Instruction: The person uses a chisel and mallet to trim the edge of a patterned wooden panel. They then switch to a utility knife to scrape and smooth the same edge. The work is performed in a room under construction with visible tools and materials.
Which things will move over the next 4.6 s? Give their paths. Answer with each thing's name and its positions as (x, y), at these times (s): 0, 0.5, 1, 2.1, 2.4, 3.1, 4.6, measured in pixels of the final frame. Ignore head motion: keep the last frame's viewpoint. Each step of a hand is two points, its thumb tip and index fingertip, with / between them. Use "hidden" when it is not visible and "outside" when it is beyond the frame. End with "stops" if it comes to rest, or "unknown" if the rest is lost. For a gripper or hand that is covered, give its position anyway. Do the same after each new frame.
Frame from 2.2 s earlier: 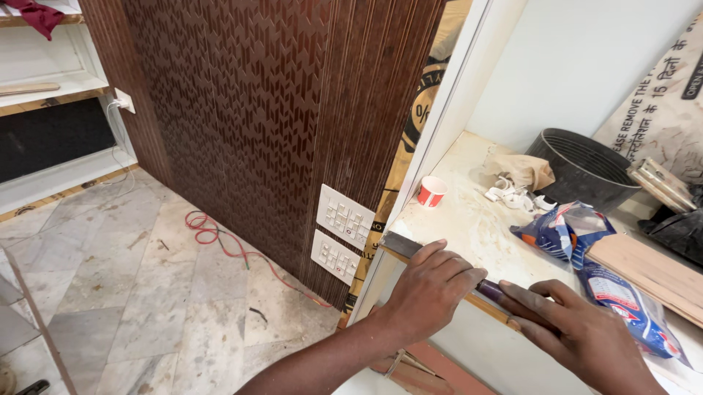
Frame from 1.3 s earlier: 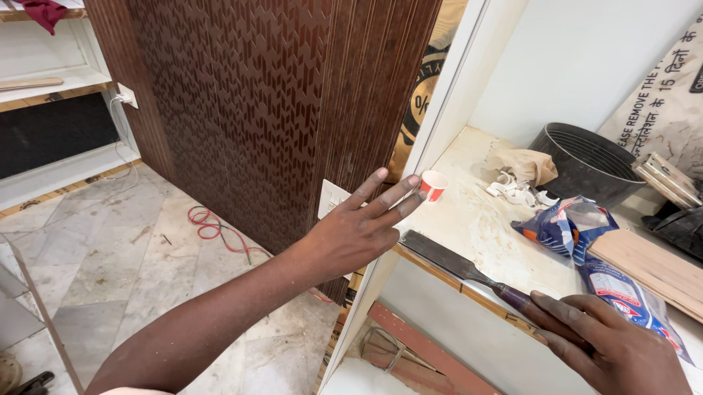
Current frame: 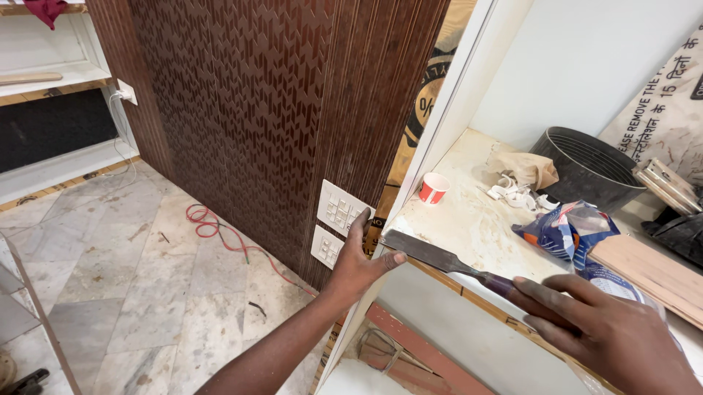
wood-handled chisel: (492, 282) (493, 282) (494, 288) (376, 322) (365, 322) (370, 323) (381, 312)
left hand: (406, 259)/(363, 214) (412, 259)/(373, 215) (420, 256)/(372, 208) (390, 301)/(380, 268) (375, 298)/(365, 263) (376, 299)/(369, 260) (389, 296)/(376, 255)
right hand: (537, 326)/(523, 281) (534, 322)/(515, 279) (525, 327)/(525, 286) (361, 365)/(378, 334) (347, 360)/(356, 330) (350, 363)/(362, 330) (365, 351)/(376, 318)

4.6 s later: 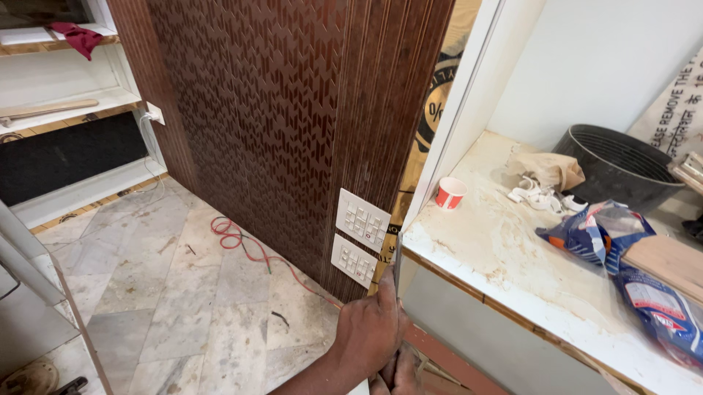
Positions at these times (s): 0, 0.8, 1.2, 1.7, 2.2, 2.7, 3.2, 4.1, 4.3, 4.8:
wood-handled chisel: (394, 327) (393, 328) (391, 332) (392, 331) (395, 320) (392, 315) (391, 310) (397, 312) (398, 313) (398, 318)
left hand: (401, 311)/(386, 269) (398, 309)/(385, 269) (398, 307)/(386, 268) (397, 304)/(385, 266) (401, 300)/(389, 262) stops
right hand: (380, 368)/(390, 333) (378, 375)/(389, 341) (373, 369)/(387, 336) (373, 360)/(389, 329) (375, 353)/(392, 320) (373, 350)/(388, 316) (372, 354)/(388, 317) (376, 336)/(393, 304) (377, 342)/(394, 311) (380, 352)/(397, 321)

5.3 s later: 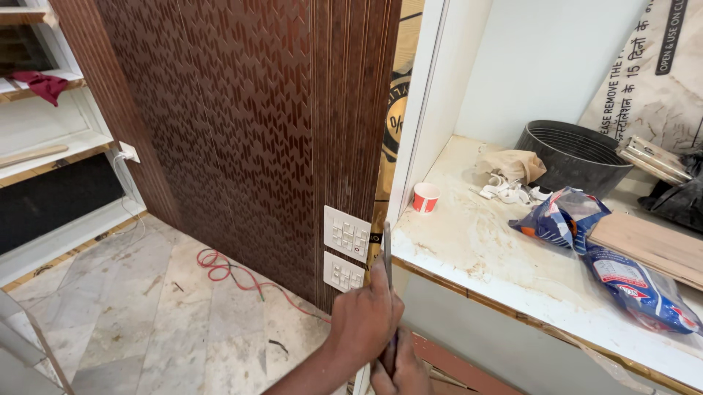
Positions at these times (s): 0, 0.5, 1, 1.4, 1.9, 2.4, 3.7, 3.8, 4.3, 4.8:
right hand: (381, 358)/(395, 312) (381, 360)/(398, 312) (380, 354)/(394, 318) (383, 360)/(397, 323) (383, 364)/(395, 322) (381, 362)/(394, 324) (380, 367)/(391, 334) (378, 362)/(393, 319) (378, 367)/(393, 328) (373, 371)/(395, 335)

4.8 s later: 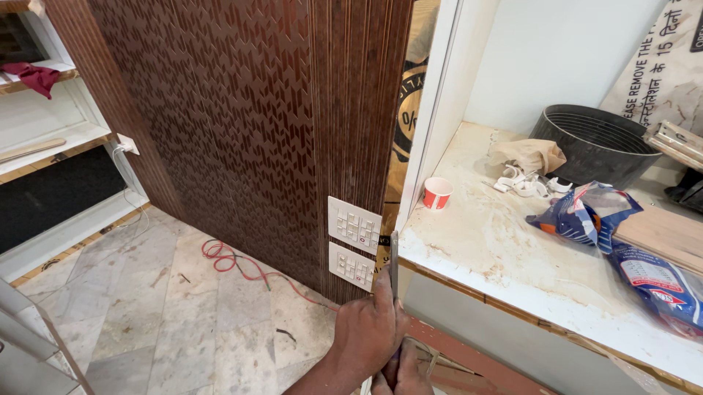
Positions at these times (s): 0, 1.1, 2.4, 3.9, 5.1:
wood-handled chisel: (395, 325) (397, 319) (396, 316) (399, 336) (486, 266)
left hand: (401, 308)/(384, 268) (401, 298)/(386, 260) (403, 310)/(395, 268) (398, 289)/(387, 275) (371, 243)/(374, 239)
right hand: (382, 371)/(403, 334) (385, 351)/(402, 323) (379, 353)/(389, 320) (392, 365)/(391, 358) (580, 370)/(606, 365)

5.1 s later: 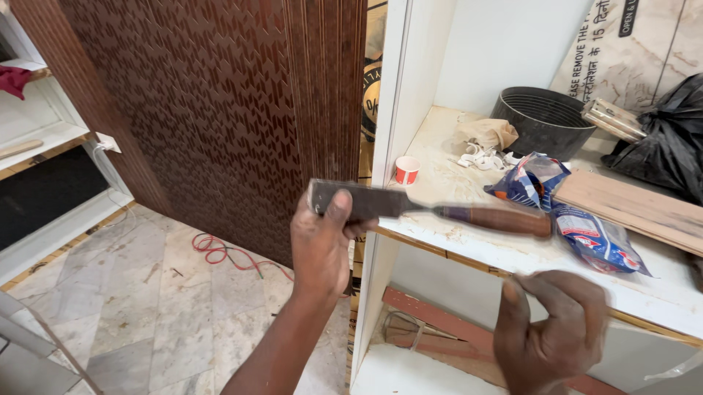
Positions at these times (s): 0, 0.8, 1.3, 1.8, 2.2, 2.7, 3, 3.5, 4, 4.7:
wood-handled chisel: (437, 210) (443, 120) (414, 117) (418, 129) (420, 125) (413, 139) (413, 141) (411, 139) (412, 139) (407, 145)
left hand: (343, 196)/(347, 196) (383, 197)/(339, 130) (380, 198)/(358, 147) (377, 199)/(358, 142) (376, 201)/(356, 139) (378, 207)/(354, 134) (377, 207)/(354, 136) (376, 208)/(351, 138) (375, 210)/(349, 141) (373, 211)/(344, 140)
right hand: (506, 280)/(527, 277) (450, 98)/(434, 118) (406, 108)/(398, 124) (408, 121)/(399, 140) (409, 122)/(400, 142) (405, 127)/(397, 147) (405, 128)/(398, 146) (405, 131)/(398, 149) (400, 137)/(394, 154) (398, 140)/(392, 155)

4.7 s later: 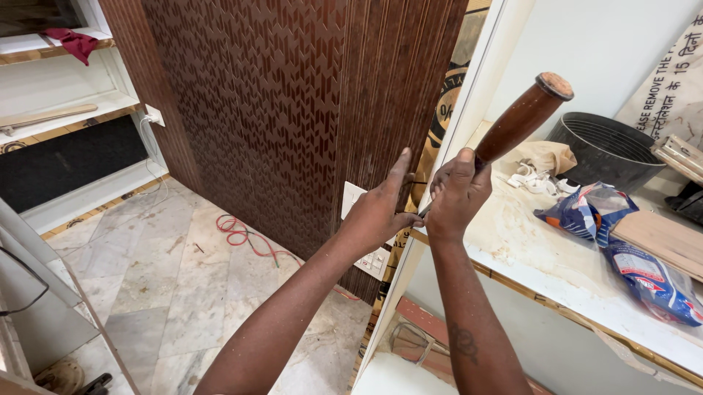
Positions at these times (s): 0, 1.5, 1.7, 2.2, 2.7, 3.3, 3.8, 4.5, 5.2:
wood-handled chisel: (475, 160) (481, 149) (487, 147) (482, 156) (475, 157) (476, 157) (473, 163) (567, 357) (436, 390)
left hand: (422, 223)/(403, 147) (426, 218)/(404, 142) (427, 217)/(404, 141) (424, 221)/(401, 149) (421, 223)/(400, 151) (421, 225)/(400, 156) (422, 228)/(395, 163) (401, 238)/(403, 234) (422, 377)/outside
right hand: (466, 155)/(454, 168) (476, 141)/(463, 160) (481, 138)/(467, 157) (472, 150)/(459, 164) (465, 150)/(454, 165) (467, 153)/(457, 167) (461, 157)/(452, 174) (569, 347)/(539, 350) (431, 394)/outside

